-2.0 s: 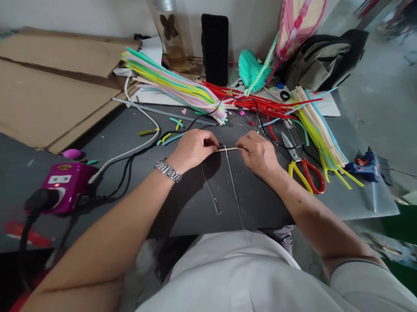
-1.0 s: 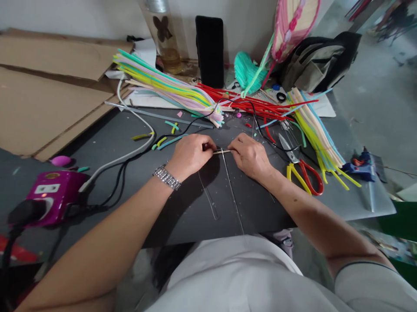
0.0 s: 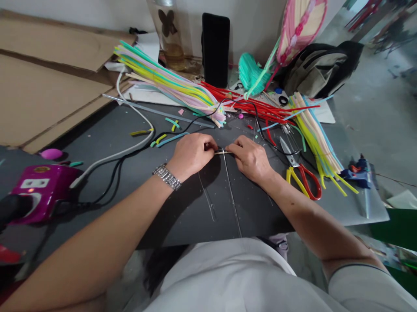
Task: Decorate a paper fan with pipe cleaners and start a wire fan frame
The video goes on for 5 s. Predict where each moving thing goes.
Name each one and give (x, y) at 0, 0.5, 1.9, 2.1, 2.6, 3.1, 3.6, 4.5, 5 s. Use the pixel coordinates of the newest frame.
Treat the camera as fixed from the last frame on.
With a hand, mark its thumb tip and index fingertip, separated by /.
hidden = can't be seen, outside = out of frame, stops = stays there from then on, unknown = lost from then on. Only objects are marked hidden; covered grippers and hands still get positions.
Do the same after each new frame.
blue hot glue gun: (359, 174) (359, 174) (359, 174) (359, 174) (359, 174) (359, 174) (359, 174) (359, 173) (385, 163)
right hand: (237, 150)/(227, 153) (236, 151)/(227, 154) (237, 152)/(227, 154) (237, 152)/(227, 154) (237, 152)/(227, 154) (236, 151)/(228, 153) (320, 131)/(316, 123) (352, 173)/(361, 186) unknown

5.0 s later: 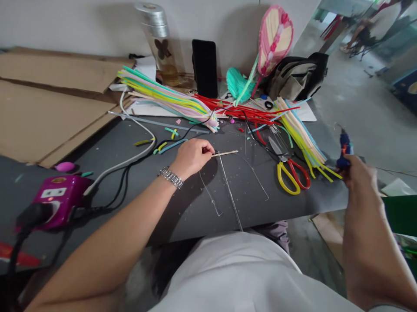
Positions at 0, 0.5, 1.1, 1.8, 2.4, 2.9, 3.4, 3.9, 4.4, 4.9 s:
blue hot glue gun: (356, 149) (387, 122) (301, 129) (234, 134) (233, 137) (244, 135) (243, 147) stops

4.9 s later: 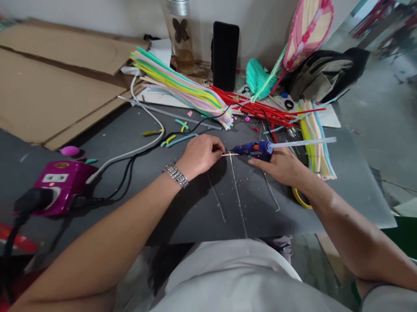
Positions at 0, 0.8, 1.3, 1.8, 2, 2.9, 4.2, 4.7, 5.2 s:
blue hot glue gun: (257, 150) (257, 151) (257, 151) (256, 151) (257, 150) (257, 153) (259, 151) (334, 127) hidden
right hand: (249, 160)/(265, 165) (250, 161)/(256, 163) (250, 161)/(253, 161) (249, 161)/(250, 158) (250, 160)/(254, 161) (250, 162)/(252, 159) (250, 161)/(255, 162) (300, 141)/(301, 141) outside

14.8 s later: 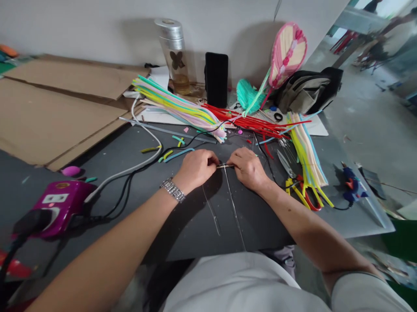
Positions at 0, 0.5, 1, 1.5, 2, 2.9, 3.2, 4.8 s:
right hand: (235, 162)/(228, 168) (235, 162)/(227, 167) (235, 162)/(228, 166) (234, 163)/(230, 165) (236, 162)/(229, 166) (234, 163)/(228, 166) (234, 163)/(228, 166) (257, 112)/(259, 117)

